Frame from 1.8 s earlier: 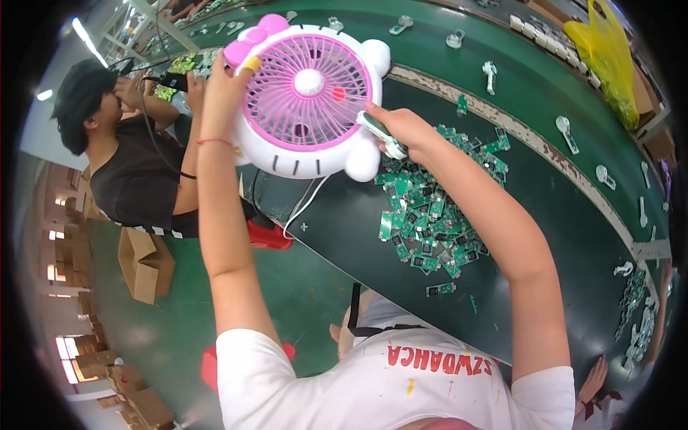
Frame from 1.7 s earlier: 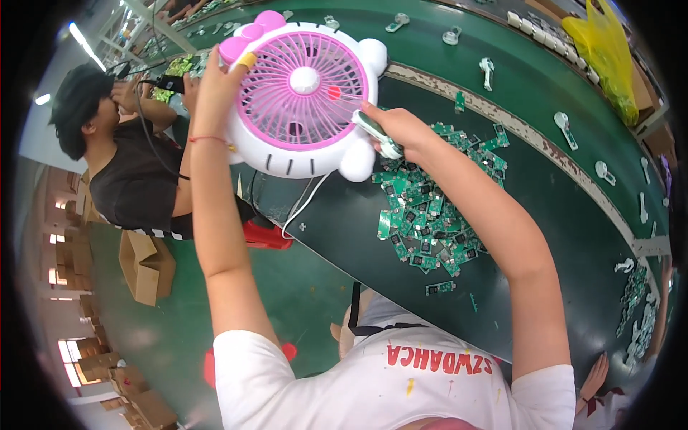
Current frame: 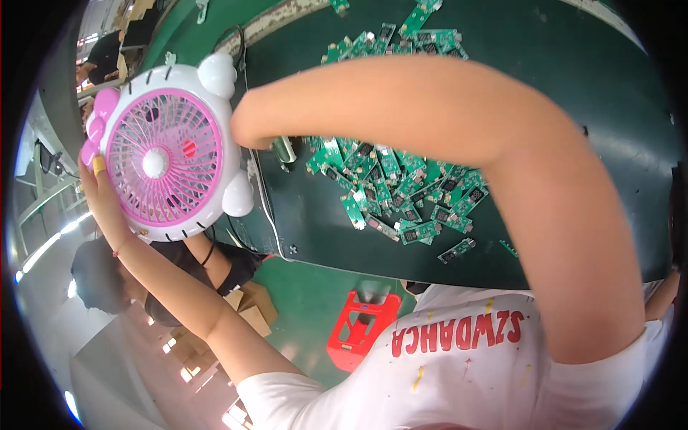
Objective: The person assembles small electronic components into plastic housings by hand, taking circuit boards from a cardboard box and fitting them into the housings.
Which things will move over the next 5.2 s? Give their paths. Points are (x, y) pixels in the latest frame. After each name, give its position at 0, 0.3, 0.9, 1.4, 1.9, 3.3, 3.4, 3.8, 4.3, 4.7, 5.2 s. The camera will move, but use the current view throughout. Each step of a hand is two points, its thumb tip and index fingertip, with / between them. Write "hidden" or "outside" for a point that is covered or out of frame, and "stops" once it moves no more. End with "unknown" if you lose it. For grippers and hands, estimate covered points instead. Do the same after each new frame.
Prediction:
pink and white desk fan: (167, 153) (165, 153) (166, 154) (175, 149) (194, 132) (188, 141) stops
white plastic mini fan housing: (284, 149) (288, 88) (281, 84) (334, 102) (389, 105) (561, 213) (555, 231) (541, 268) (514, 283) (513, 289) (511, 279)
left hand: (96, 169)/(93, 153) (98, 156)/(94, 151) (96, 154)/(91, 146) (101, 153)/(89, 145) (127, 118)/(85, 110) (446, 215)/(468, 186) (454, 206)/(475, 176) (523, 263)/(541, 251) (512, 279)/(506, 242) (506, 275)/(515, 261) (410, 179)/(419, 160)
right hand: (266, 138)/(263, 135) (269, 73)/(272, 72) (269, 69)/(269, 69) (301, 94)/(302, 88) (338, 92)/(321, 84) (564, 181)/(548, 169) (561, 200)/(547, 187) (549, 231)/(537, 212) (522, 266)/(512, 238) (517, 265)/(509, 248) (516, 263)/(505, 268)

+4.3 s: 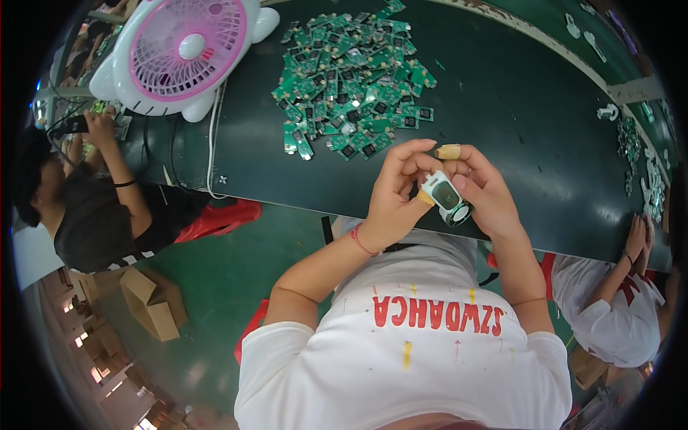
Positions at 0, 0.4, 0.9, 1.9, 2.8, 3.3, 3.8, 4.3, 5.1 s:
white plastic mini fan housing: (446, 198) (448, 209) (449, 205) (456, 194) (460, 174) (472, 198) (482, 128) (459, 176) (450, 123)
small green circuit board: hidden hidden hidden (348, 107) (455, 145) (470, 162) (488, 107) (465, 151) (456, 150)
left hand: (444, 196)/(435, 147) (437, 192)/(445, 157) (352, 114)/(363, 96) (335, 107)/(338, 101) (427, 153)/(457, 121) (432, 158)/(474, 137) (435, 126)/(461, 149) (446, 142)/(467, 124) (442, 108)/(428, 55)
right hand: (452, 178)/(440, 156) (447, 188)/(438, 175) (445, 185)/(436, 191) (450, 166)/(444, 175) (464, 148)/(455, 154) (469, 168)/(459, 175) (482, 144)/(490, 135) (476, 170)/(471, 160) (456, 142)/(458, 115)

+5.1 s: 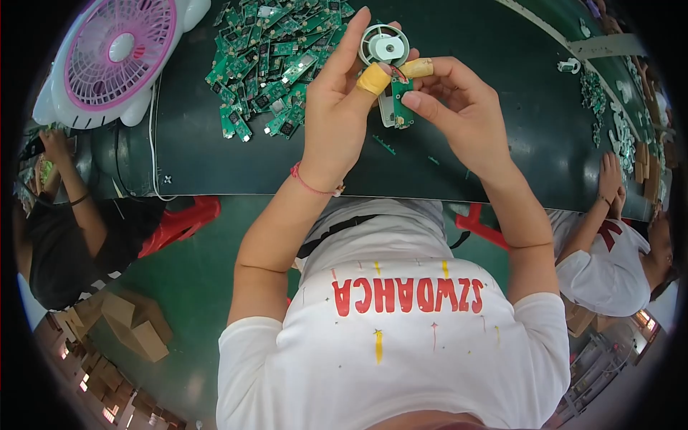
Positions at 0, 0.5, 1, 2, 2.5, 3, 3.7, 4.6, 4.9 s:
white plastic mini fan housing: (388, 67) (383, 68) (389, 68) (369, 36) outside outside stops
small green circuit board: (402, 102) (396, 100) (394, 101) outside outside outside stops
left hand: (385, 65)/(365, 12) (376, 60)/(359, 13) (368, 50)/(364, 14) (396, 65)/(351, 3) (324, 86)/(326, 45) (292, 92)/(309, 68) (273, 84)/(280, 73) (256, 101)/(266, 83) (263, 89)/(274, 67)
right hand: (405, 100)/(403, 71) (401, 95)/(402, 68) (398, 97)/(407, 67) (378, 83)/(373, 76) outside outside outside outside (496, 11)/(499, 2)

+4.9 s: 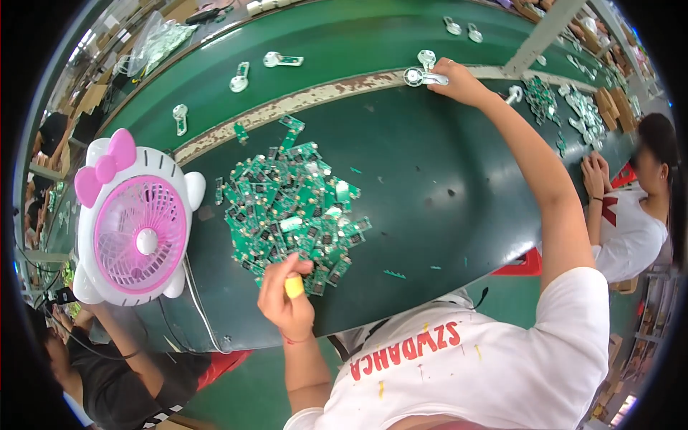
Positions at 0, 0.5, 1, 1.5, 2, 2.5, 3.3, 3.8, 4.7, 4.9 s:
white plastic mini fan housing: (424, 77) (443, 210) (409, 236) (431, 246) (420, 264) (427, 271) (435, 268) (405, 275) (379, 239) (377, 239)
small green circuit board: hidden hidden hidden hidden (377, 241) (395, 249) (403, 245) (391, 261) stops
white plastic mini fan housing: (427, 60) (466, 98) stops
left hand: (291, 273)/(293, 255) (403, 263)/(395, 227) (417, 265)/(391, 233) (384, 258)/(377, 227) (374, 253)/(377, 238) (382, 263)/(399, 239) (383, 257)/(397, 231) (380, 249)/(394, 234) (378, 251)/(349, 216) (376, 252)/(348, 216)
right hand: (433, 89)/(432, 76) (457, 192)/(451, 181) (415, 246)/(409, 221) (434, 224)/(425, 223) (409, 248)/(403, 252) (408, 248)/(401, 261) (409, 248)/(402, 258) (404, 266)/(406, 265) (400, 257)/(389, 239) (398, 259)/(388, 243)

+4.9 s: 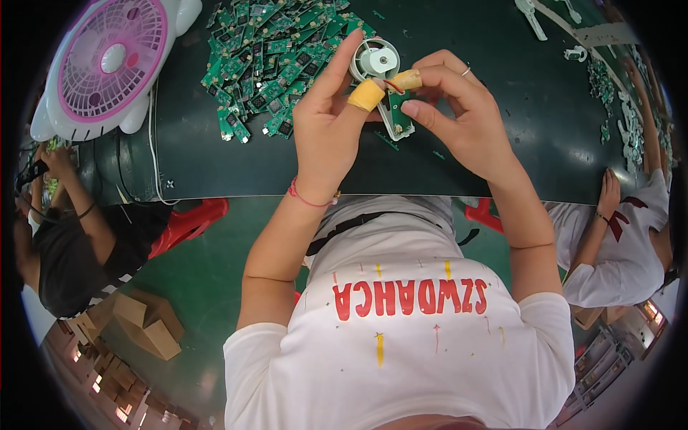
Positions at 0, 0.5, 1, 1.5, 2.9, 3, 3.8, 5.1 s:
white plastic mini fan housing: (384, 84) (393, 72) (378, 16) outside hidden hidden hidden hidden
small green circuit board: (399, 112) (404, 107) (392, 42) hidden hidden hidden hidden hidden
white plastic mini fan housing: (530, 17) (530, 17) (530, 17) (530, 17) (427, 128) (422, 130) (415, 136) (420, 147)
small green circuit board: hidden hidden hidden hidden hidden hidden (329, 105) (416, 99)
left hand: (378, 87)/(357, 32) (382, 76)/(364, 27) (382, 58)/(320, 17) (417, 91)/(410, 50) (408, 138)/(424, 116) (406, 143)/(422, 116) (319, 121)/(325, 97) (394, 114)/(422, 84)
right hand: (405, 108)/(398, 82) (400, 92)/(423, 54) (389, 31)/(389, 53) outside (439, 147)/(438, 121) (443, 143)/(437, 119) (432, 142)/(431, 134) (427, 109)/(421, 127)

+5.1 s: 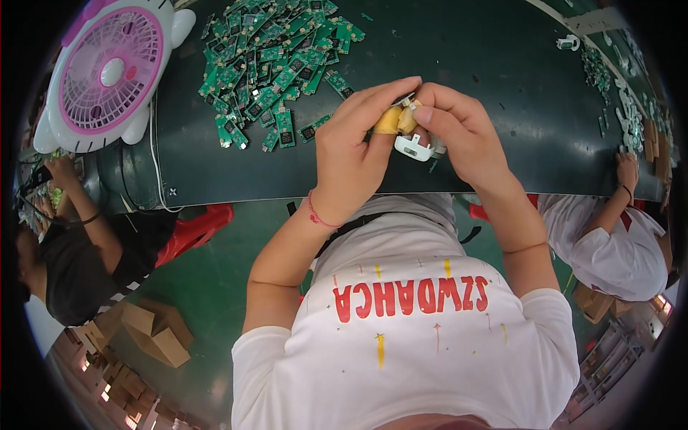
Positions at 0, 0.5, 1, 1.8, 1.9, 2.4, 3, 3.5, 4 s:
white plastic mini fan housing: (414, 147) (432, 148) (437, 149) (397, 128) (397, 124) (390, 104) (402, 77) outside outside
small green circuit board: (404, 99) (407, 99) (415, 107) (406, 84) (422, 76) (408, 121) (412, 114) (408, 31) outside
left hand: (384, 115)/(409, 83) (383, 119)/(413, 76) (382, 125)/(421, 82) (397, 104)/(399, 69) (404, 114)/(394, 66) (391, 98)/(366, 37) (386, 89)/(372, 43) (394, 74)/(323, 25) (381, 130)/(358, 79)
right hand: (415, 108)/(411, 127) (417, 105)/(414, 126) (419, 107)/(415, 124) (436, 108)/(423, 94) (448, 101)/(428, 80) (415, 114)/(408, 89) (410, 108)/(422, 75) (399, 34)/(400, 57) outside

